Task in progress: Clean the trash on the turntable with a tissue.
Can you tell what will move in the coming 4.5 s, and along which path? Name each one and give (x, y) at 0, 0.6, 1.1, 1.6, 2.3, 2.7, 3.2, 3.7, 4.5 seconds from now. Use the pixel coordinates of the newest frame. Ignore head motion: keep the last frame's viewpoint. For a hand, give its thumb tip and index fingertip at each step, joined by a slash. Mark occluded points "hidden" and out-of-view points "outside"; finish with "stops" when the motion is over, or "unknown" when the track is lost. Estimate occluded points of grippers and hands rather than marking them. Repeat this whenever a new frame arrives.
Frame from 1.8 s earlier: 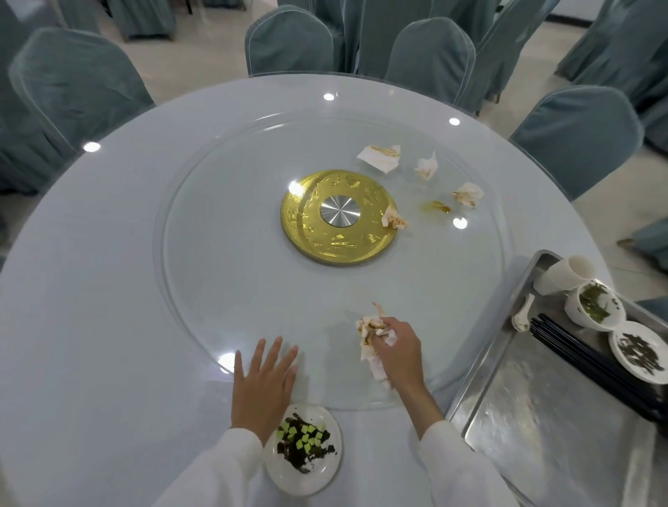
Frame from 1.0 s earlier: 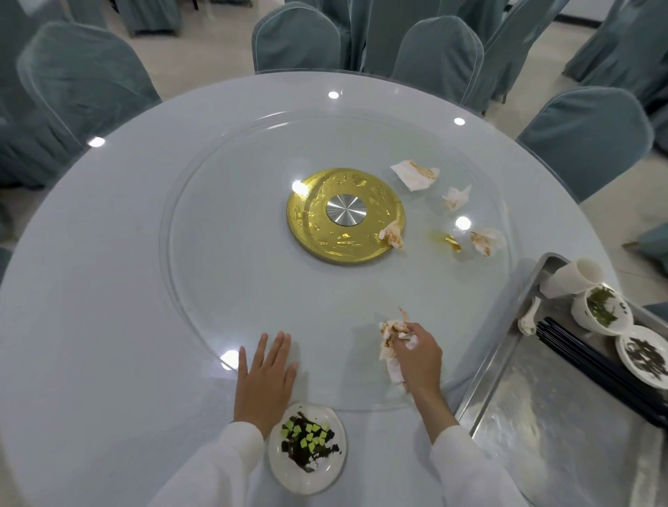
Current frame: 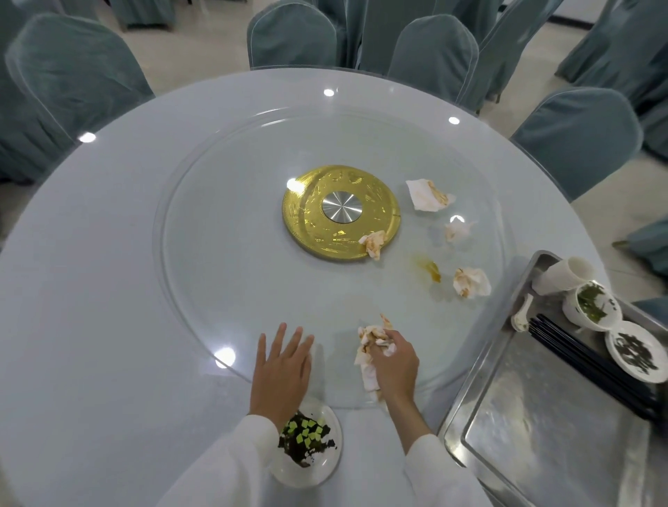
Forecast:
wad of stained tissues: (374, 346) (419, 313) (422, 322) (412, 310) (389, 297) (387, 317) (387, 318) (368, 310) (354, 273)
crumpled stained tissue: (472, 282) (455, 308) hidden hidden hidden hidden hidden hidden hidden
crumpled orange-stained tissue: (373, 244) (373, 244) (373, 244) (373, 244) (373, 244) (373, 244) (373, 244) (373, 244) (332, 239)
left hand: (308, 354)/(307, 340) (291, 351)/(288, 338) (289, 339)/(287, 331) (312, 338)/(313, 318) (312, 346)/(308, 327) (302, 336)/(300, 315) (300, 333)/(298, 314) (293, 332)/(295, 313) (286, 331)/(287, 311)
right hand: (372, 343)/(375, 333) (419, 315)/(426, 302) (420, 334)/(421, 320) (409, 315)/(412, 301) (392, 305)/(388, 290) (389, 330)/(382, 313) (390, 334)/(382, 317) (373, 322)/(364, 306) (353, 281)/(350, 266)

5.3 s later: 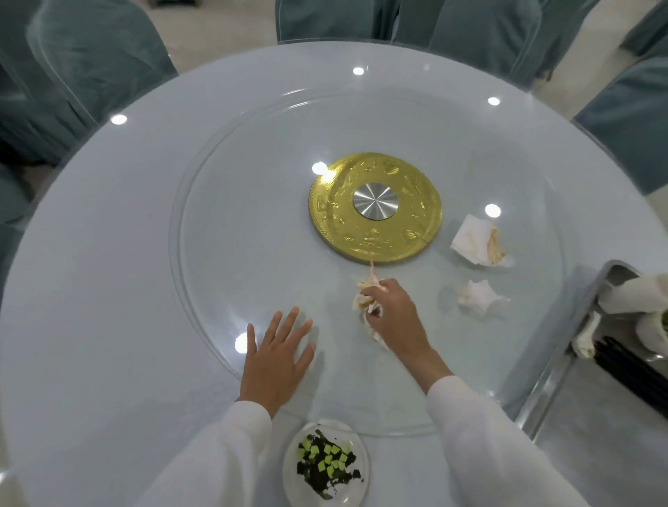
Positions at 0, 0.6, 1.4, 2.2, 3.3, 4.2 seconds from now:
wad of stained tissues: (368, 301) (458, 309) (461, 261) (416, 316) (373, 340) (399, 428)
flat white tissue with brown stain: (479, 243) (479, 243) (456, 280) hidden hidden hidden
left hand: (309, 343)/(308, 317) (297, 327)/(296, 312) (316, 321)/(306, 304) (300, 315)/(289, 295) (306, 329)/(297, 300) (303, 432)/(309, 406)
right hand: (374, 316)/(364, 293) (455, 322)/(457, 302) (453, 263)/(479, 249) (413, 338)/(423, 304) (370, 366)/(378, 333) (380, 447)/(406, 432)

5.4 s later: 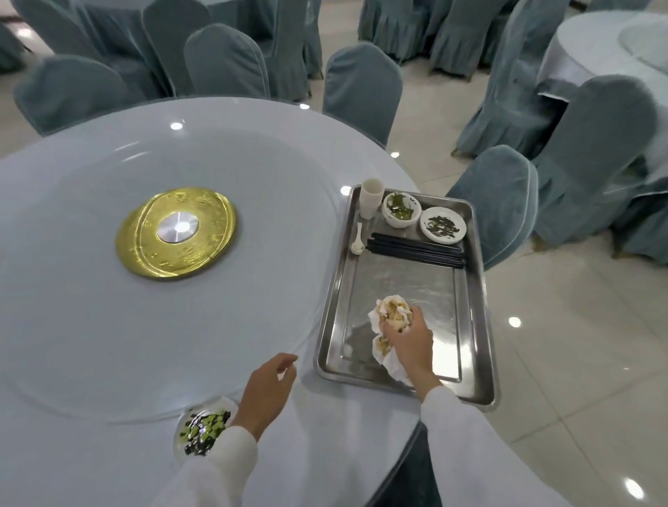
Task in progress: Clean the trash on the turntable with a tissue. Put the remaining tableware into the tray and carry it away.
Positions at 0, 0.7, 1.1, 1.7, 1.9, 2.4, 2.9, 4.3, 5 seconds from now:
wad of stained tissues: (391, 325) (366, 322) (373, 327) stops
small white plate with green scraps: (206, 431) (206, 431) (206, 431) (206, 431) (206, 431) (209, 439) (229, 466) outside outside
left hand: (291, 369)/(297, 360) (262, 381)/(270, 372) (190, 415)/(201, 402) (156, 469)/(163, 467) (160, 465)/(164, 458) (179, 462)/(174, 452) (196, 492)/(192, 485) outside outside
right hand: (381, 321)/(398, 309) (365, 333)/(384, 313) (342, 368)/(337, 364) (260, 461)/(252, 460) (249, 454)/(246, 449) (245, 446)/(248, 442) (267, 477)/(267, 470) outside outside

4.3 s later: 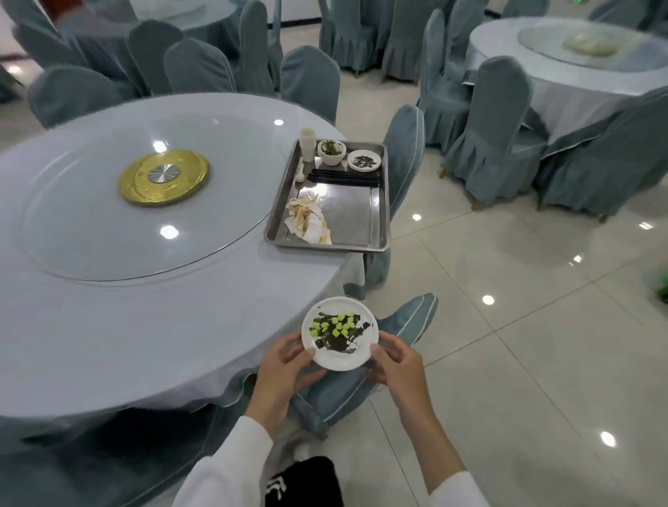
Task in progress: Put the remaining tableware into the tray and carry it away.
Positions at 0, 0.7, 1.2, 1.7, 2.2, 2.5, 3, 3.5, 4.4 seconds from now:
small white plate with green scraps: (339, 333) (401, 264) (426, 222) (447, 186) (403, 160) (378, 147) (367, 155) (365, 163) (368, 153)
left hand: (315, 349)/(309, 333) (384, 278)/(375, 267) (416, 235)/(405, 227) (451, 194)/(429, 184) (404, 169)/(388, 162) (379, 156)/(364, 153) (368, 160)/(358, 159) (365, 164)/(358, 164) (347, 173)/(344, 174)
right hand: (371, 345)/(373, 333) (427, 274)/(430, 264) (451, 227)/(454, 219) (470, 188)/(469, 180) (426, 155)/(423, 150) (397, 138)/(395, 135) (379, 143)/(377, 141) (376, 148)/(375, 149) (372, 137)/(370, 135)

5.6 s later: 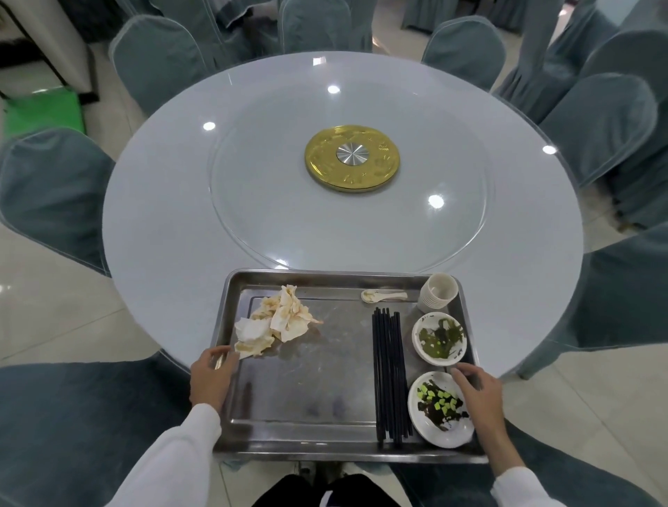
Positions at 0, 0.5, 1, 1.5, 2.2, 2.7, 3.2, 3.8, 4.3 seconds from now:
wad of stained tissues: (274, 319) (271, 317) (274, 306) (341, 289) (588, 392) outside outside outside hidden
small white plate with green scraps: (443, 408) (441, 414) (450, 430) (532, 497) outside outside outside outside hidden
stainless steel tray: (347, 361) (345, 362) (344, 363) (400, 365) (624, 505) outside outside outside outside
left hand: (237, 351)/(232, 350) (233, 340)/(219, 348) (231, 332)/(216, 337) (292, 303)/(277, 304) (544, 391)/(493, 371) outside outside outside outside
right hand: (451, 372)/(455, 369) (447, 371)/(464, 374) (463, 381)/(481, 387) (572, 447)/(605, 457) outside outside outside unknown

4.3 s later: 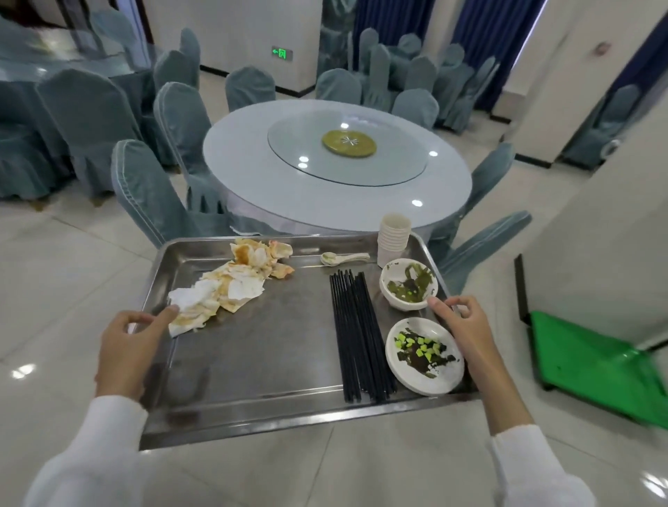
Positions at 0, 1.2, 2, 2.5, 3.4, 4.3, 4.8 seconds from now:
wad of stained tissues: (231, 282) (619, 393) outside outside outside (636, 322) (602, 337)
small white plate with green scraps: (425, 355) outside outside outside outside outside outside
stainless steel tray: (304, 330) outside outside outside outside (662, 350) (624, 361)
left hand: (177, 305)/(156, 319) (563, 376)/(532, 374) outside/(643, 310) outside outside (619, 322)/(603, 325) (589, 336)/(577, 338)
right hand: (428, 297)/(442, 302) outside outside outside outside outside outside

